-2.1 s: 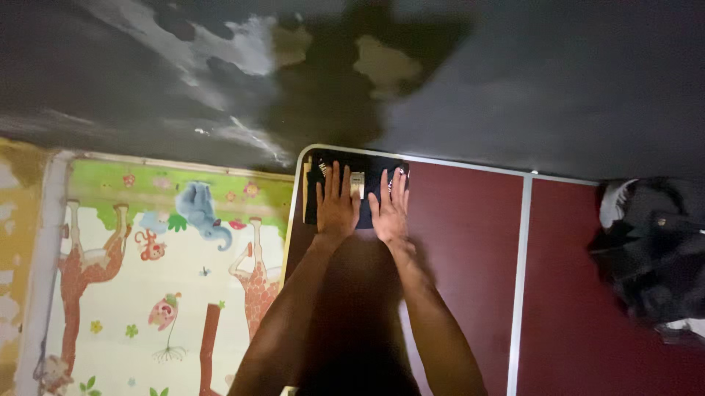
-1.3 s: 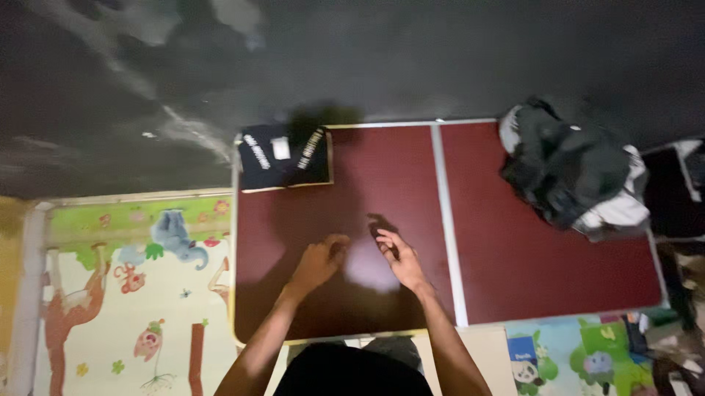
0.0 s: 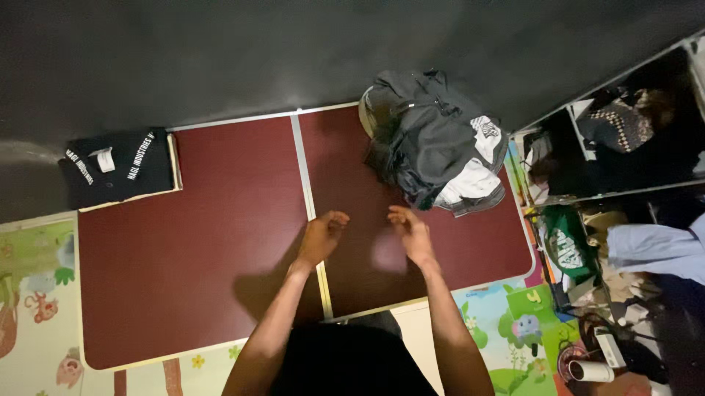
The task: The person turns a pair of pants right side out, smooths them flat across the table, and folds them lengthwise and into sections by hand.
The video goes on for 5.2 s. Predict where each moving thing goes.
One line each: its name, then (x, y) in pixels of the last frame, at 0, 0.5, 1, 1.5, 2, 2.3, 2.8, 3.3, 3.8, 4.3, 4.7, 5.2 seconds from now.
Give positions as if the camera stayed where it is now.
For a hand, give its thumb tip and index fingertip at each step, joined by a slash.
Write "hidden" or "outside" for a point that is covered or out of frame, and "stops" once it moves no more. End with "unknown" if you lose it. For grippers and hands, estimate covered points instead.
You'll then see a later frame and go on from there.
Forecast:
dark gray pants: (430, 137) (425, 153) (409, 170) (385, 181) (380, 179) (381, 180) (388, 179) (379, 202) (318, 219) (314, 230) (315, 221) (322, 209)
left hand: (338, 229)/(348, 218) (371, 208)/(375, 196) (371, 216)/(371, 170) (335, 225)/(334, 206) (376, 218)/(371, 193) (399, 214)/(382, 188) (365, 227)/(340, 176) (313, 216)/(312, 200) (196, 236)/(178, 230) (228, 276)/(206, 249) (241, 222)/(252, 220) (282, 227)/(275, 215)
right hand: (399, 226)/(392, 207) (409, 168)/(433, 150) (399, 230)/(392, 218) (420, 200)/(416, 192) (379, 225)/(376, 193) (388, 233)/(385, 183) (416, 190)/(407, 181) (413, 194)/(414, 186) (344, 202)/(347, 201) (339, 202)/(344, 201) (368, 195)/(382, 181) (325, 223)/(314, 204)

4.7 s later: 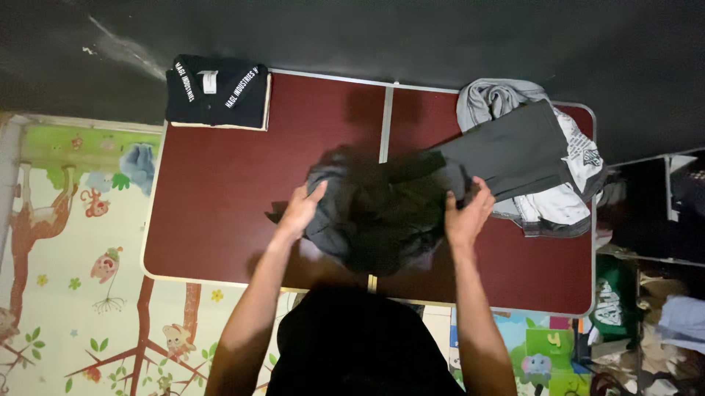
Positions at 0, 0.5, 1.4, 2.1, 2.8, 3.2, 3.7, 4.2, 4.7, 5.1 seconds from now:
dark gray pants: (397, 204) (410, 195) (393, 193) (364, 197) (368, 201) (374, 200) stops
left hand: (323, 183)/(331, 184) (371, 201)/(363, 187) (352, 208)/(348, 194) (311, 162)/(319, 176) (324, 165)/(326, 167) (371, 207)/(363, 196) (322, 194)/(327, 186) (331, 178)/(337, 172) (350, 184)/(355, 182) (353, 174)/(340, 178)
right hand: (451, 193)/(470, 183) (398, 207)/(394, 186) (385, 220)/(383, 207) (375, 202)/(391, 199) (377, 208)/(394, 215) (389, 195)/(400, 207) (423, 188)/(431, 198) (393, 199)/(399, 194) (375, 208)/(377, 197) (405, 185)/(403, 176)

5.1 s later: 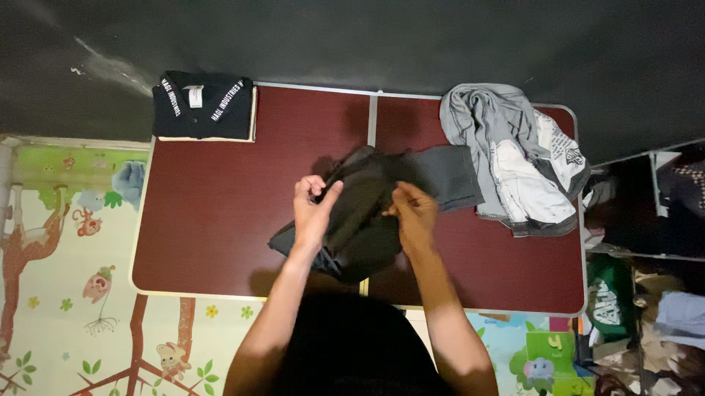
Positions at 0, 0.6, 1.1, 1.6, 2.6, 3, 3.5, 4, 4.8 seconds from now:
left hand: (339, 183)/(326, 188) (342, 223)/(335, 211) (323, 182)/(328, 167) (365, 223)/(369, 219) (342, 195)/(347, 204) (346, 202)/(349, 209) (343, 236)/(341, 201) (329, 221)/(331, 195) (356, 216)/(363, 212)
right hand: (391, 193)/(390, 185) (397, 205)/(392, 209) (413, 201)/(404, 205) (407, 202)/(390, 201) (375, 219)/(377, 211) (363, 232)/(363, 221) (399, 209)/(402, 203) (431, 209)/(433, 201) (420, 210)/(419, 204)

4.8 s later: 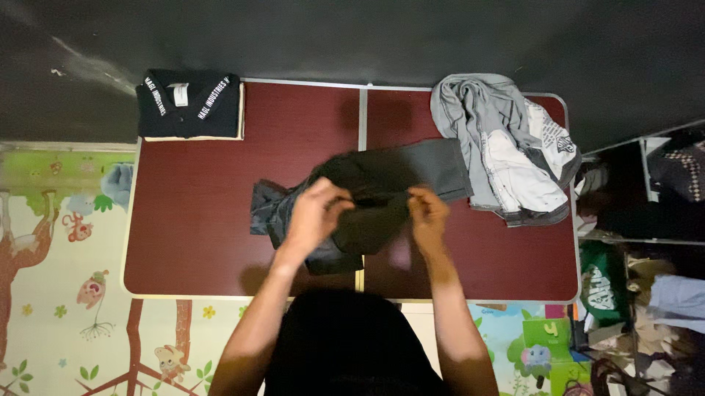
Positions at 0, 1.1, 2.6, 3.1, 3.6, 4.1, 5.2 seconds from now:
left hand: (345, 209)/(351, 205) (353, 220)/(353, 212) (335, 188)/(329, 196) (338, 194)/(332, 195) (349, 215)/(355, 209) (345, 212)/(345, 214) (322, 192)/(323, 194)
right hand: (409, 201)/(408, 196) (376, 203)/(375, 185) (404, 200)/(406, 194) (380, 223)/(384, 207) (377, 200)/(366, 183) (393, 196)/(391, 181) (384, 226)/(379, 204)

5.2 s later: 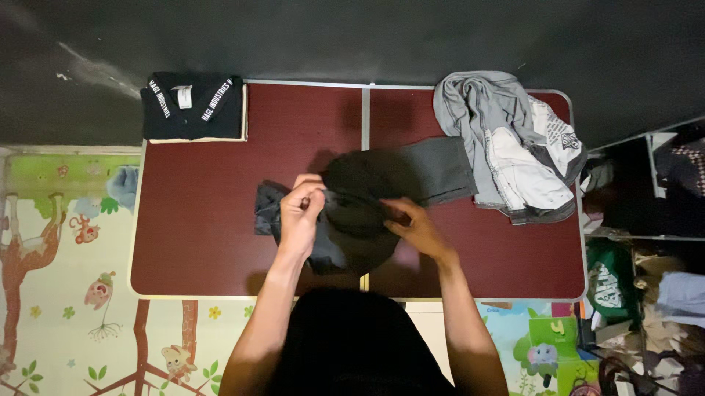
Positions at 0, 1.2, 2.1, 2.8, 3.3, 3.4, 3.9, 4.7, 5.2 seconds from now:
left hand: (325, 192)/(325, 194) (366, 206)/(373, 197) (311, 176)/(317, 178) (361, 204)/(353, 186) (355, 217)/(351, 195) (345, 211)/(346, 196) (326, 202)/(336, 185) (327, 202)/(324, 204) (341, 201)/(344, 194)
right hand: (387, 226)/(382, 203) (390, 179)/(381, 189) (389, 199)/(389, 196) (362, 211)/(363, 180) (377, 195)/(381, 183) (379, 197)/(384, 184) (391, 215)/(394, 202) (405, 190)/(407, 185) (394, 191)/(399, 189)

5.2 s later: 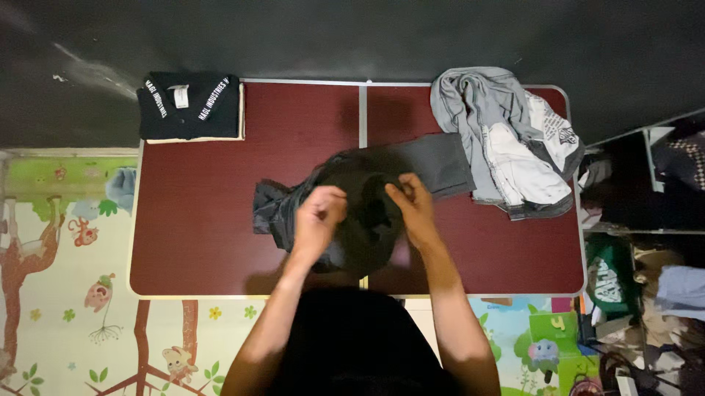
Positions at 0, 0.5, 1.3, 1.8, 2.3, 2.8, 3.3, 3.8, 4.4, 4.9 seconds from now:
dark gray pants: (358, 202) (354, 199) (356, 202) (350, 202) (348, 195) (344, 187) (347, 182) (365, 182) (368, 174) (363, 186)
left hand: (337, 197)/(340, 190) (343, 205)/(343, 187) (319, 202)/(327, 192) (331, 206)/(325, 192) (321, 223)/(287, 183) (333, 208)/(326, 185) (313, 173)/(300, 161) (286, 184)/(264, 173) (393, 203)/(401, 165) (379, 170)/(374, 159)
right hand: (389, 187)/(395, 185) (351, 235)/(369, 218) (392, 199)/(396, 187) (364, 208)/(362, 200) (389, 207)/(398, 201) (368, 212)/(366, 194) (372, 210)/(380, 193) (419, 207)/(436, 178) (426, 208)/(422, 192) (392, 217)/(406, 207)

